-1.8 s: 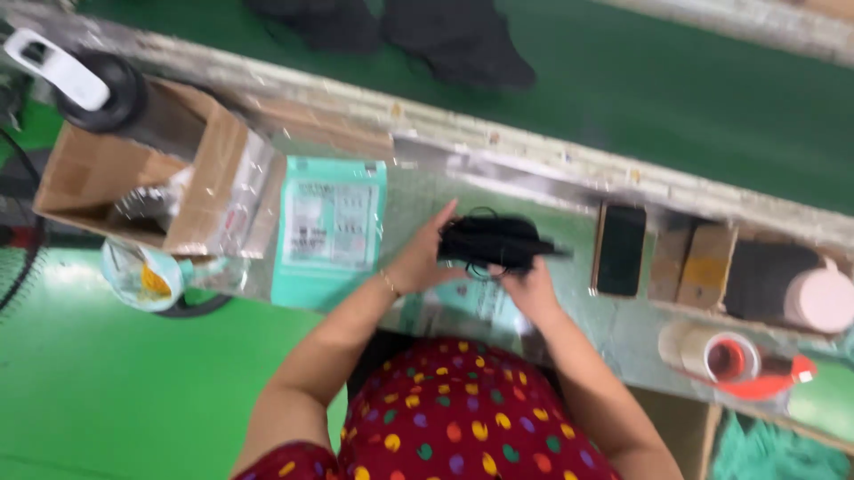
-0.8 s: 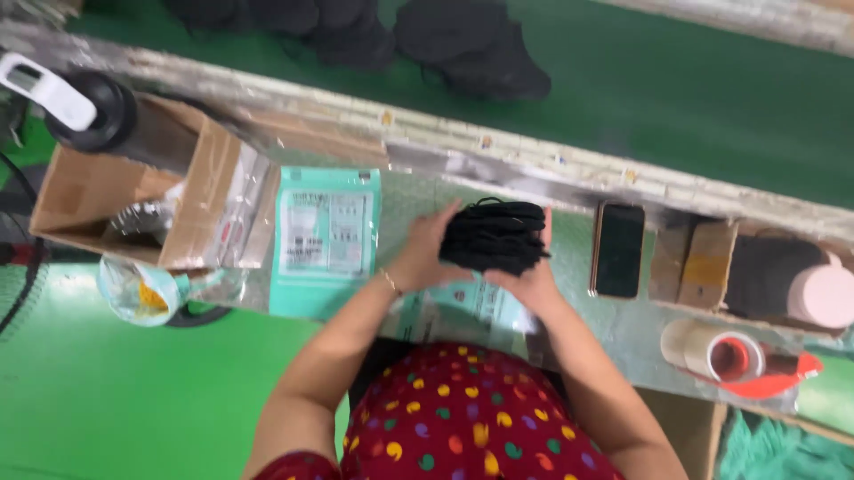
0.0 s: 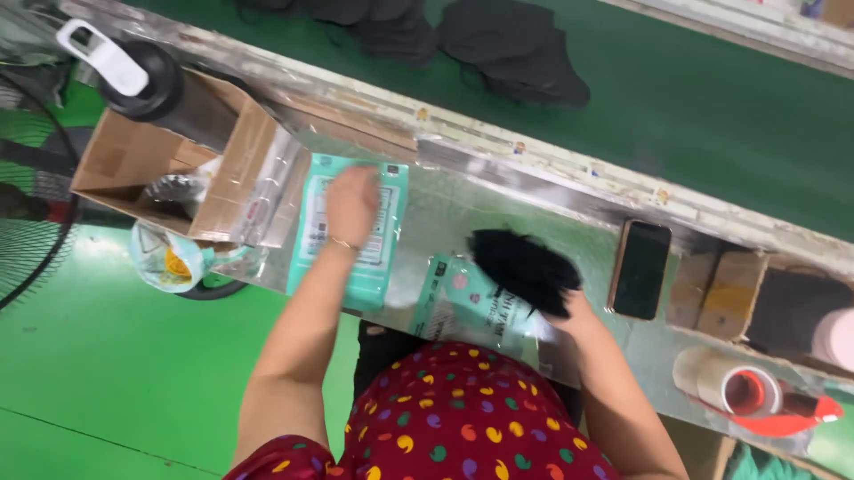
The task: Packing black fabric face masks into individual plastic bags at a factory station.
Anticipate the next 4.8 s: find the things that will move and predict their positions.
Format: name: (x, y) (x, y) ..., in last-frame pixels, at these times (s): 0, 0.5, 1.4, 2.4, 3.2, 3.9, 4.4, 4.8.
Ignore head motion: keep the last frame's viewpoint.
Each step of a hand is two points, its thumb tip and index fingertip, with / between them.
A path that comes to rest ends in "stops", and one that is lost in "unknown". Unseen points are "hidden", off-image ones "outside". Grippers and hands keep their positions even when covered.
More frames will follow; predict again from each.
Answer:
stack of black masks: (526, 269) (521, 264) (539, 258) (487, 302) (496, 266) outside hidden hidden
stack of black masks: (511, 51) (511, 51) (511, 51) (511, 51) (511, 51) (560, 220) (500, 263) (519, 257)
teal plastic mask bag: (350, 232) (353, 219) (466, 239) (522, 294) (548, 267) outside stops
left hand: (376, 184)/(377, 173) (362, 172)/(348, 165) (481, 274)/(493, 269) (510, 269)/(505, 263) (500, 222)/(497, 219) (519, 229)/(555, 221) (489, 296)/(500, 216) (479, 269)/(495, 218)
right hand: (526, 281)/(519, 265) (522, 275)/(519, 251) (508, 267)/(513, 266) (513, 274)/(517, 254) (540, 274)/(547, 272) (574, 259)/(606, 227) (493, 282)/(526, 237) (510, 274)/(527, 244)

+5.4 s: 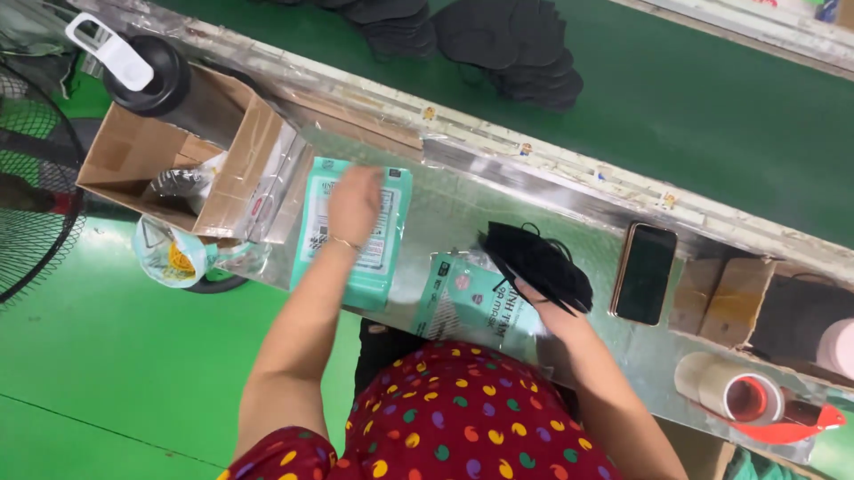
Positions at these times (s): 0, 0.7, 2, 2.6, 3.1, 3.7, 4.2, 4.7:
stack of black masks: (538, 267) (550, 244) (489, 310) (499, 296) (700, 196) (779, 135) stops
stack of black masks: (508, 48) (508, 48) (508, 48) (508, 48) (508, 48) (577, 246) (513, 269) (530, 259)
teal plastic mask bag: (351, 233) (459, 225) (480, 290) (498, 297) (688, 194) (783, 127) stops
left hand: (381, 185)/(381, 173) (456, 258)/(473, 252) (516, 270)/(518, 264) (509, 278)/(505, 272) (492, 107)/(486, 77) (537, 259)/(579, 270) (475, 258)/(488, 231) (377, 184)/(363, 180)
right hand: (517, 280)/(519, 261) (525, 265)/(528, 251) (483, 306)/(483, 294) (516, 282)/(516, 276) (644, 262)/(634, 244) (567, 265)/(593, 223) (496, 294)/(522, 244) (521, 281)/(521, 261)

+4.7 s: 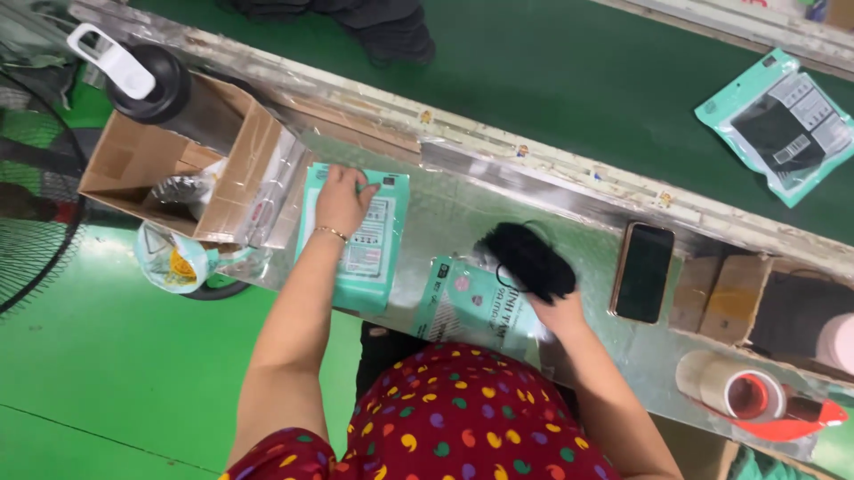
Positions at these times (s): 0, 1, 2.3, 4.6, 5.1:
stack of black masks: (528, 260) (530, 256) (486, 298) (779, 133) (779, 133)
stack of black masks: (380, 25) (380, 25) (380, 25) (519, 262) (547, 260)
teal plastic mask bag: (354, 237) (485, 255) (495, 292) (783, 122) (783, 122)
teal plastic mask bag: hidden (355, 235) (355, 235) (354, 224) (480, 227)
left hand: (375, 188)/(361, 184) (482, 232)/(477, 228) (504, 266)/(498, 262) (366, 187)/(359, 183) (466, 278)/(484, 269)

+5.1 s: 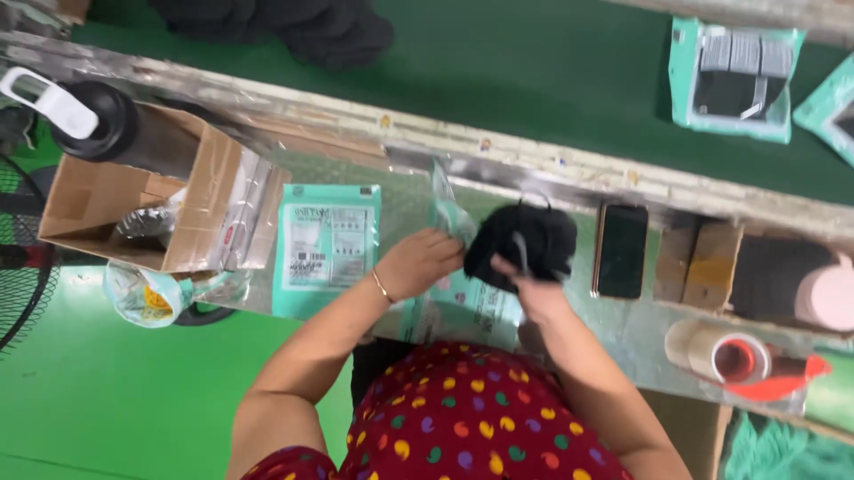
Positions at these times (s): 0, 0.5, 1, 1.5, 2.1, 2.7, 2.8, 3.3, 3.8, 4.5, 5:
stack of black masks: (522, 245) (519, 253) (455, 312) (451, 313) (463, 302) (503, 233) (618, 171) (697, 87) stops
stack of black masks: (331, 29) (331, 29) (331, 29) (331, 29) (331, 29) (331, 29) (331, 29) (463, 53) (483, 258) (492, 245) (503, 265)
teal plastic mask bag: (450, 220) (449, 248) (444, 288) (456, 305) (469, 294) (514, 232) (611, 177) (708, 77) stops
left hand: (444, 272)/(460, 261) (465, 261)/(477, 247) (474, 254)/(474, 253) (474, 271)/(470, 264) (478, 270)/(470, 260) (447, 181)/(447, 173) (440, 121)/(433, 99) (462, 95)/(473, 77) (466, 277)/(465, 213) (467, 270)/(472, 207) (347, 206)/(345, 196)
right hand: (498, 271)/(503, 242) (482, 277)/(484, 252) (465, 300)/(457, 288) (485, 280)/(490, 253) (483, 283)/(487, 257) (556, 249)/(555, 250) (582, 242)/(578, 236) (514, 266)/(531, 246) (484, 282)/(522, 224) (484, 290)/(498, 235) (496, 276)/(484, 259)

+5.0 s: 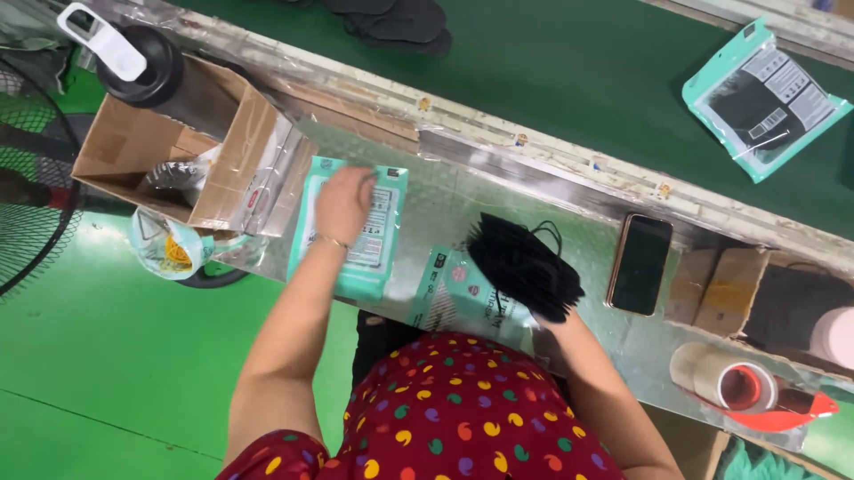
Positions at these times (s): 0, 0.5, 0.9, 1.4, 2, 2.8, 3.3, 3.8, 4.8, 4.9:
stack of black masks: (526, 265) (524, 253) (533, 246) (495, 251) (479, 291) (485, 275) (846, 152) stops
stack of black masks: (390, 23) (390, 23) (390, 23) (390, 23) (390, 23) (390, 23) (390, 23) (565, 193) (533, 243) (511, 246)
teal plastic mask bag: (350, 229) (392, 209) (444, 227) (466, 271) (494, 286) (496, 274) (835, 135) stops
left hand: (375, 187)/(375, 177) (416, 203)/(415, 197) (471, 266)/(486, 258) (479, 224)/(476, 225) (502, 262)/(498, 252) (487, 238)/(485, 229) (512, 101)/(491, 32) (500, 194)/(531, 179) (482, 260)/(488, 198) (475, 269)/(480, 198)
right hand: (512, 276)/(503, 258) (510, 278)/(508, 258) (503, 264)/(505, 247) (500, 274)/(492, 261) (505, 270)/(510, 249) (538, 268)/(541, 268) (525, 273)/(531, 258) (539, 265)/(588, 236) (512, 261)/(524, 237) (506, 269)/(525, 237)

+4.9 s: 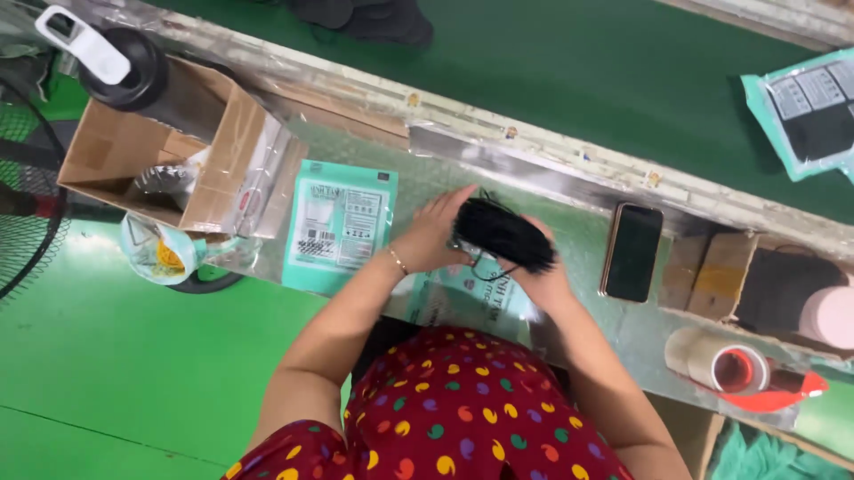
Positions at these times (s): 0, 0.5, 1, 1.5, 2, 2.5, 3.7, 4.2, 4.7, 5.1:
stack of black masks: (504, 235) (530, 242) (523, 241) (525, 253) (528, 245) (508, 274) (478, 283) (476, 280) (484, 273) (658, 173)
teal plastic mask bag: (339, 227) (339, 227) (392, 212) (450, 220) (479, 265) (468, 281) (490, 279) (486, 276) (498, 266) (650, 173)
left hand: (472, 260)/(474, 189) (368, 190)/(369, 175) (411, 205)/(418, 199) (453, 241)/(460, 238) (478, 243)/(475, 212) (482, 240)/(474, 239) (488, 253)/(485, 242) (483, 249)/(475, 236) (492, 239)/(482, 229) (466, 132)/(470, 98)
right hand: (502, 259)/(520, 226) (513, 256)/(514, 241) (503, 264)/(507, 246) (509, 268)/(510, 258) (494, 272)/(495, 251) (490, 291)/(484, 269) (501, 262)/(507, 255) (515, 265)/(521, 264) (525, 265)/(531, 265) (601, 232)/(592, 225)

